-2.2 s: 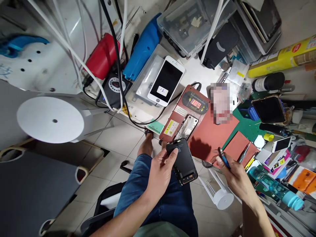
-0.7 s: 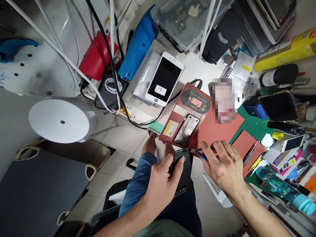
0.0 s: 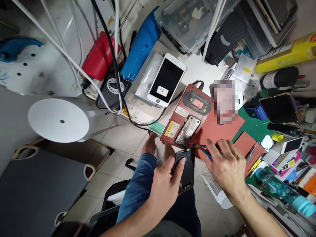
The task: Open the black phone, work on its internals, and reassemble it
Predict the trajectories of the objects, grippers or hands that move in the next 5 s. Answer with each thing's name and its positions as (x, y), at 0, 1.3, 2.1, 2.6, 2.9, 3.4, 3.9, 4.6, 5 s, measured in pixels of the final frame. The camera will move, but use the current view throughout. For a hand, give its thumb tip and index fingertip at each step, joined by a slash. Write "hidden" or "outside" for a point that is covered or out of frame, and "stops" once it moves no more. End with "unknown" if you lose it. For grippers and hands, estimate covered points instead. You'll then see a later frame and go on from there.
black phone screen assembly: (185, 171) (196, 162) (199, 146) (198, 144) (200, 143) (200, 143) (199, 143) (196, 146) (195, 147)
blue-handled cutting pliers: (204, 150) (233, 149) stops
left hand: (183, 160)/(173, 174) (187, 167)/(183, 159) (180, 158)/(177, 166) (174, 156)/(175, 162) (176, 154)/(177, 160) (173, 151)/(174, 160) (170, 150)/(172, 160) (169, 154)/(170, 161) (165, 150)/(167, 155)
right hand: (211, 149)/(206, 142) (224, 163)/(227, 159) (196, 152)/(197, 145) (193, 150)/(196, 143) (195, 147)/(197, 146) (195, 147)/(198, 144) (194, 149)/(197, 144) (192, 148)/(195, 142) (190, 149)/(193, 143)

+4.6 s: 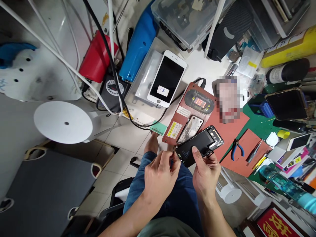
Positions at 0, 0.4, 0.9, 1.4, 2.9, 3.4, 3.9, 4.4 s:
black phone screen assembly: (199, 146) (198, 147) (197, 148) (194, 150) (192, 152) stops
left hand: (172, 154)/(173, 161) (168, 151)/(170, 155) (165, 148)/(166, 158) (162, 153)/(164, 157) (161, 153)/(166, 151) (160, 154)/(163, 159) (159, 152)/(161, 157) (157, 152)/(160, 156)
right hand: (195, 149)/(198, 142) (193, 149)/(196, 143) (192, 151)/(195, 143) (189, 154)/(195, 144) stops

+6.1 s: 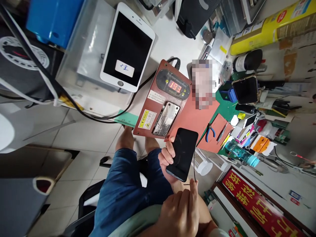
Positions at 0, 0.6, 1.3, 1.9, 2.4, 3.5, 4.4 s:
black phone screen assembly: (182, 154) (173, 147) (168, 142) (168, 141) (168, 142) (168, 145) (168, 148)
thin black frame strip: (195, 172) (149, 168) (147, 149) (147, 145) (146, 145) (147, 147) (154, 142)
left hand: (171, 152)/(170, 146) (149, 173)/(149, 182) (139, 158)/(142, 161) (134, 158)/(139, 159) (131, 159)/(135, 160) (136, 161)/(138, 158) (150, 149)/(152, 154)
right hand: (179, 140)/(173, 135) (175, 145)/(180, 140) (166, 138)/(173, 133) (166, 138)/(173, 133) (166, 139)/(172, 133) (166, 142)/(172, 136) (166, 145)/(171, 139)

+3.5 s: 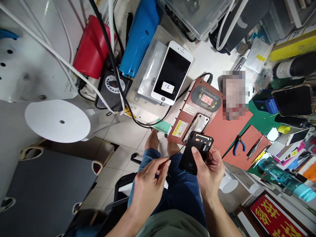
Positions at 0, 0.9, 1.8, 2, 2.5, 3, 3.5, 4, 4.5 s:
black phone screen assembly: (196, 153) (196, 156) (197, 156) (199, 157) (206, 152) (211, 144) (213, 142) stops
thin black frame strip: (177, 152) (184, 148) (185, 150) (188, 157) (202, 172) (208, 162) (211, 160) (211, 157) (210, 156)
left hand: (168, 163)/(169, 161) (180, 154)/(182, 160) (183, 158)/(184, 161) (187, 164)/(188, 169) (201, 166)/(200, 173) (210, 161)/(208, 169) (211, 159)/(209, 166) (211, 156)/(211, 163) (211, 156)/(211, 162)
right hand: (194, 150)/(200, 145) (194, 153)/(198, 147) (194, 154)/(200, 146) (192, 159)/(204, 148) (204, 158)/(211, 139) (213, 151)/(215, 131) (215, 149)/(215, 129) (217, 149)/(216, 128) (216, 148)/(216, 126)

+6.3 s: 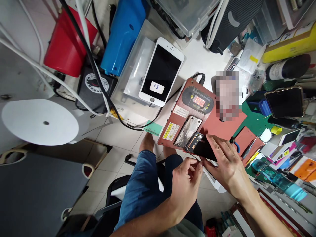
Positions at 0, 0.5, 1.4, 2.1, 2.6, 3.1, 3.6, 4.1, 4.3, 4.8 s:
thin black frame strip: (199, 161) (200, 160) (199, 157) (196, 157) (192, 154) (190, 152) (189, 152) (186, 152) (184, 152) (178, 151)
left hand: (200, 163)/(200, 170) (201, 161)/(201, 169) (199, 158)/(199, 167) (196, 157)/(196, 168) (196, 153)/(197, 162) (195, 153)/(197, 161) (194, 154)/(197, 161) (192, 154)/(194, 161) (191, 154)/(192, 160) (186, 159)/(188, 165)

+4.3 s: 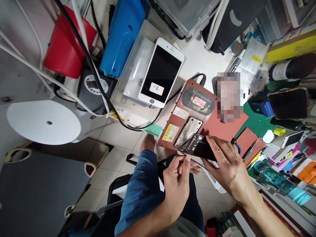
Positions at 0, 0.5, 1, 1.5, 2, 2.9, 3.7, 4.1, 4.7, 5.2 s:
black phone screen assembly: (203, 147) (201, 151) (200, 154) (192, 167) (194, 172) (197, 158) (195, 155) (194, 155) stops
thin black frame strip: (184, 153) (178, 152) (174, 155) (166, 171) (163, 169) (171, 159) (169, 152) (169, 151) (171, 148) (170, 148)
left hand: (191, 156)/(192, 162) (186, 161)/(188, 167) (177, 165)/(176, 167) (180, 175)/(164, 181) (175, 174)/(158, 183) (176, 163)/(171, 166) (171, 159)/(171, 165) (170, 158)/(168, 164) (172, 157)/(170, 161) (168, 156)/(167, 164)
right hand: (205, 155)/(206, 134) (204, 158)/(202, 138) (203, 161)/(204, 141) (198, 172)/(198, 155) (202, 201)/(206, 195) (194, 158)/(195, 159) (190, 156)/(191, 161) (189, 156)/(190, 162) (191, 153)/(193, 159) (189, 153)/(191, 158)

